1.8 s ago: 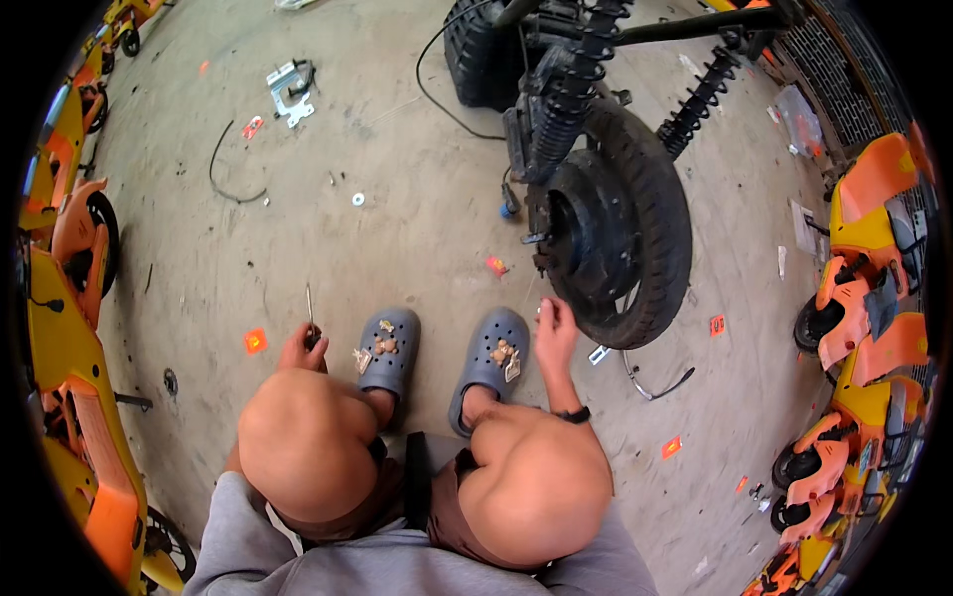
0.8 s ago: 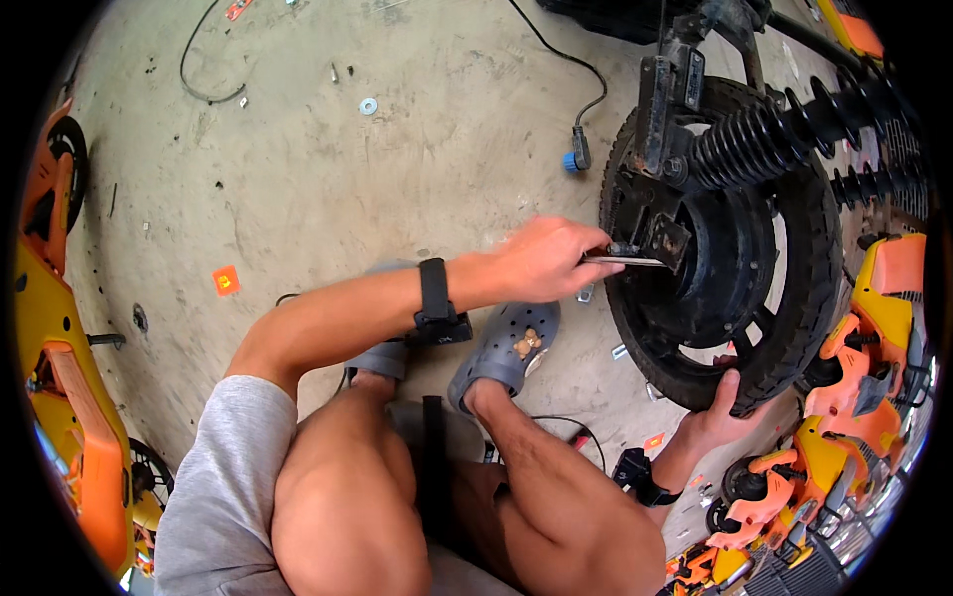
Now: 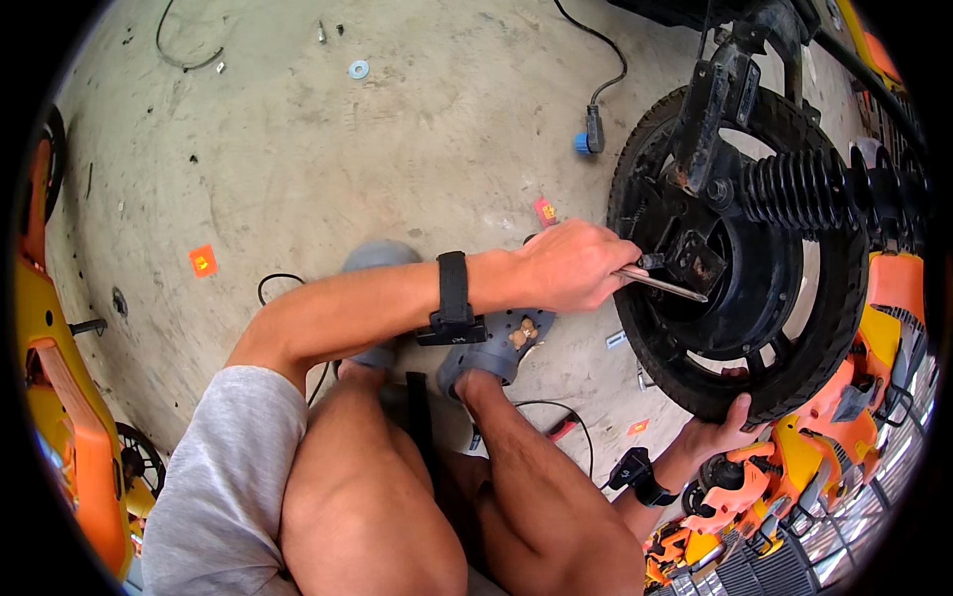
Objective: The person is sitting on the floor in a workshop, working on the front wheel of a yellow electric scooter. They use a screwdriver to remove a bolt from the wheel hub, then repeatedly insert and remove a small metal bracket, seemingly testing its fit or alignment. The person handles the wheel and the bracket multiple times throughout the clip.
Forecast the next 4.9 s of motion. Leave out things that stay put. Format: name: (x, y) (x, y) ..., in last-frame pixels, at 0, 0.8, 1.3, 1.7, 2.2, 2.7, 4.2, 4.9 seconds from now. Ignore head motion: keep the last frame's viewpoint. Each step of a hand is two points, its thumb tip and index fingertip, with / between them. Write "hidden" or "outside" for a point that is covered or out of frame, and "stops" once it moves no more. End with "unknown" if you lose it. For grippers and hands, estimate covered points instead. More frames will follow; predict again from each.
black-handled screwdriver: (628, 274) (619, 223) (453, 136) (408, 167) stops
black scooter wheel with hub motor: (737, 262) (742, 274) (759, 316) (768, 310) (775, 319) (737, 264) (742, 284) (744, 286)
left hand: (620, 278)/(627, 264) (623, 249)/(609, 236) (461, 164)/(458, 151) (395, 180)/(408, 153) (574, 200)/(610, 177) (520, 194)/(531, 174) (619, 248)/(624, 231) (604, 239)/(617, 176)
right hand: (742, 393)/(777, 375) (744, 376)/(773, 372) (738, 367)/(780, 358) (742, 369)/(788, 359) (763, 432)/(796, 405) (721, 415)/(746, 363) (730, 397)/(750, 376) (732, 400)/(745, 379)

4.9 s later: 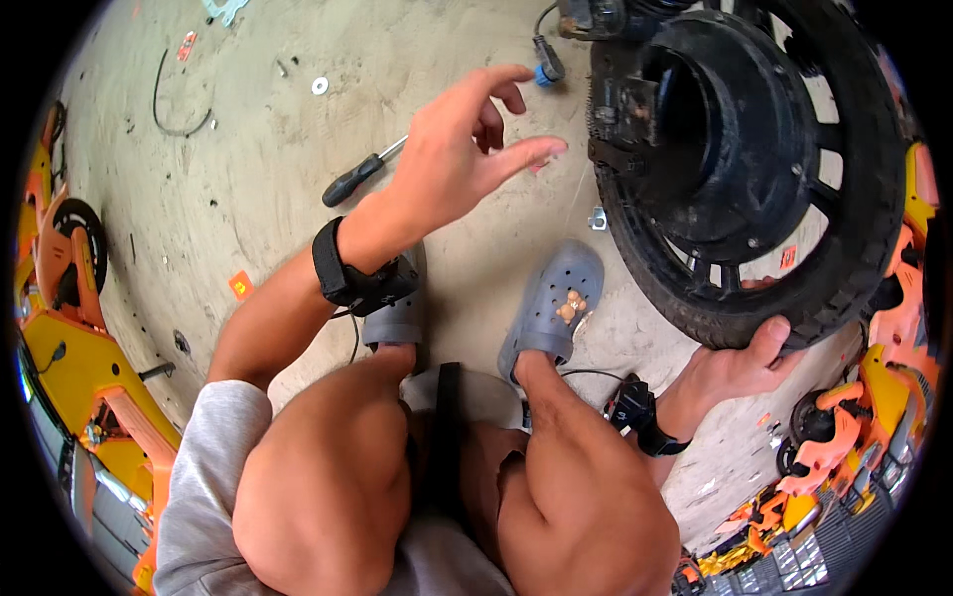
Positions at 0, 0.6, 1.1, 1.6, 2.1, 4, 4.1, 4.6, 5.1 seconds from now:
black scooter wheel with hub motor: (740, 152) (728, 141) (699, 145) (764, 149) (772, 107) (700, 69) (695, 59) (723, 71) (717, 70)
left hand: (550, 151)/(531, 79) (777, 251)/(899, 265) (783, 188)/(867, 189) (793, 137)/(880, 167) (809, 204)/(904, 188) unknown
right hand: (779, 314)/(797, 287) (705, 302)/(786, 281) (728, 303)/(811, 278) (751, 275)/(819, 261) (766, 247)/(826, 217) (766, 228)/(755, 208) (767, 221)/(755, 202) (786, 259)/(776, 214) (785, 260)/(785, 213)

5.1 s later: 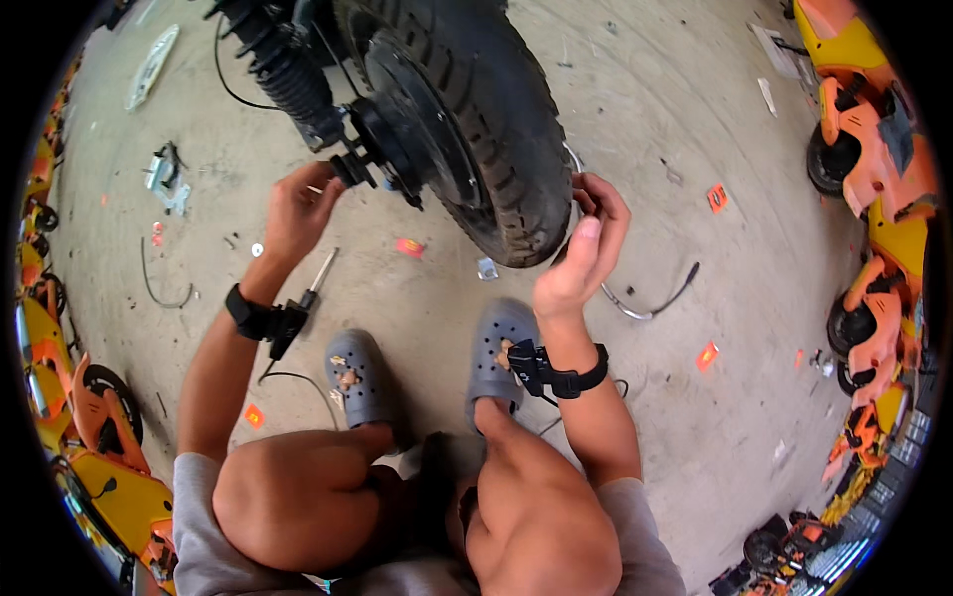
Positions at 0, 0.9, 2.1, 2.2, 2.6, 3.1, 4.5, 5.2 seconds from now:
small silver U-shaped bracket: (487, 268) (498, 264) (455, 312) (454, 300) (425, 270) (412, 278) (420, 221) (400, 202)
left hand: (346, 179)/(344, 177) (372, 172)/(369, 177) (434, 327)/(449, 287) (431, 319)/(443, 286) (406, 286)/(411, 272) (397, 296)/(402, 268) (405, 217)/(424, 206) (380, 209)/(386, 194)
right hand: (600, 223)/(600, 181) (494, 272)/(503, 248) (452, 296)/(441, 289) (445, 288)/(435, 283) (448, 257)/(423, 252) (427, 265)/(424, 252) (421, 237)/(429, 221) (406, 214)/(413, 193)

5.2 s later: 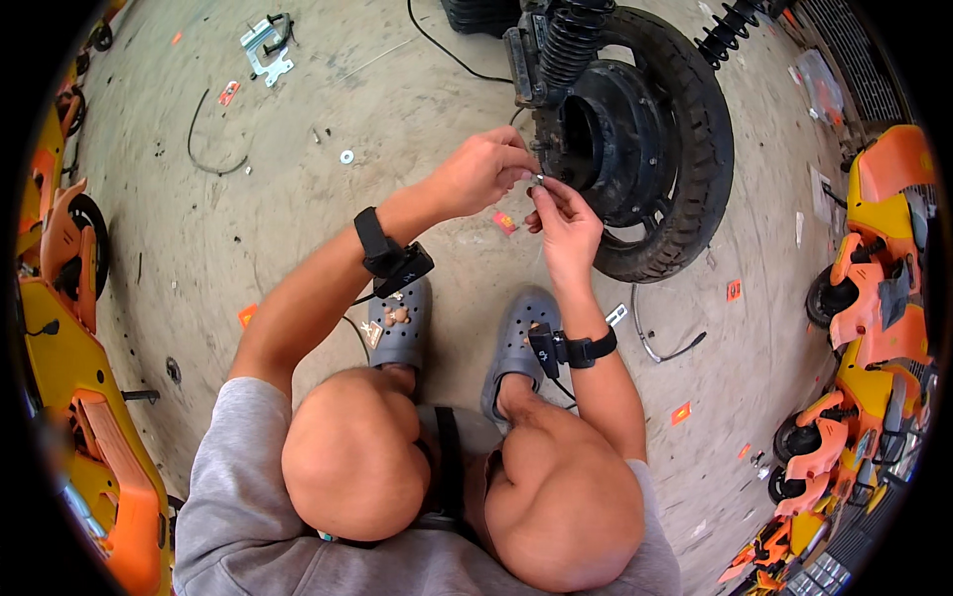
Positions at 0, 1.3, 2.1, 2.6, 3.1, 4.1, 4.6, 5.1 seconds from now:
small silver U-shaped bracket: (538, 177) (530, 136) (536, 136) (532, 134) (540, 137) stops
left hand: (523, 174)/(532, 165) (521, 132)/(525, 124) (531, 130)/(528, 117) (527, 131)/(529, 124) (538, 124)/(533, 124) (543, 127)/(538, 127) (545, 135)/(538, 125) (543, 152)/(546, 124)
right hand: (540, 189)/(545, 176) (545, 233)/(540, 228) (661, 254)/(692, 232) (653, 254)/(667, 232) (654, 252)/(659, 231) (647, 249)/(651, 231) stops

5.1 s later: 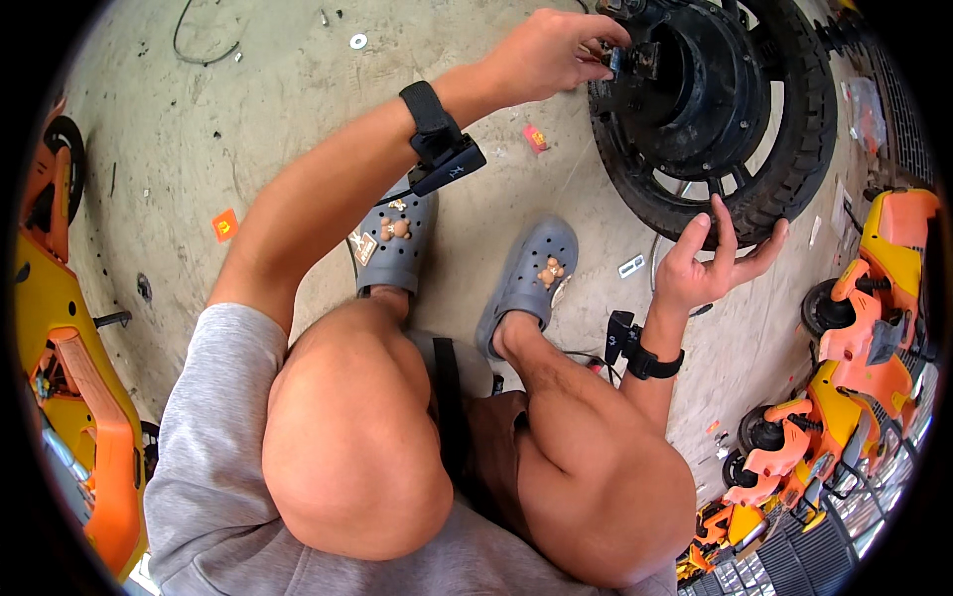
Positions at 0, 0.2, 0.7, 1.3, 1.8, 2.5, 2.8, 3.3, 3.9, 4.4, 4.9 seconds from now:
small silver U-shaped bracket: (615, 61) (622, 63) (627, 63) (627, 68) (619, 72) (615, 69) (606, 58) (577, 78) (567, 91) (571, 86) (567, 96)
left hand: (613, 72)/(623, 43) (612, 73)/(628, 44) (616, 77)/(623, 41) (617, 85)/(622, 41) (629, 88)/(632, 54) (619, 80)/(608, 59) (606, 82)/(595, 77) (534, 90)/(563, 89) (555, 104)/(584, 73) (561, 97)/(580, 68) (556, 100)/(584, 74)
right hand: (707, 218)/(712, 200) (708, 217)/(714, 198) (706, 217)/(712, 199) (709, 223)/(714, 205) (708, 225)/(712, 209) (707, 224)/(712, 207) (702, 226)/(706, 209) (628, 177)/(621, 157) (585, 100)/(565, 109) (582, 108)/(553, 104) (576, 114)/(552, 110)

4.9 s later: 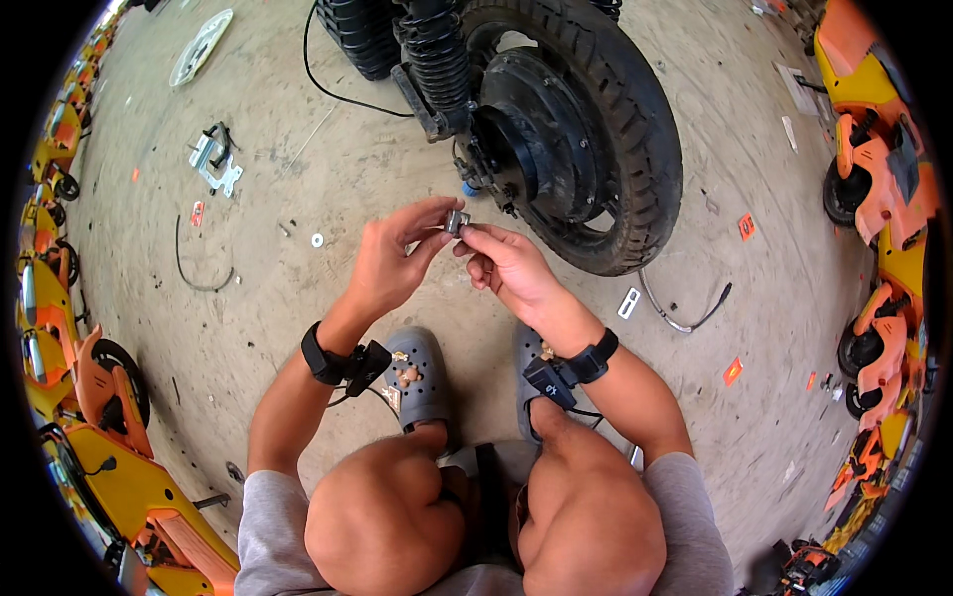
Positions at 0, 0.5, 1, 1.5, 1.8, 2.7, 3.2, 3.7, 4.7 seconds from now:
small silver U-shaped bracket: (454, 222) (450, 217) (453, 223) (472, 211) (473, 188) (477, 175) stops
left hand: (445, 233)/(453, 199) (441, 220)/(446, 200) (452, 227)/(444, 232) (464, 214)/(479, 220) (464, 188)/(467, 180) (463, 174)/(470, 157) (474, 193)/(468, 159) (487, 183)/(476, 157) (480, 184)/(472, 152)
right hand: (470, 230)/(456, 237) (454, 235)/(452, 231) (469, 231)/(468, 223) (475, 226)/(479, 212) (479, 203)/(484, 195) (480, 189)/(486, 183) (483, 199)/(480, 205) (504, 260)/(503, 266) (526, 274)/(522, 278)

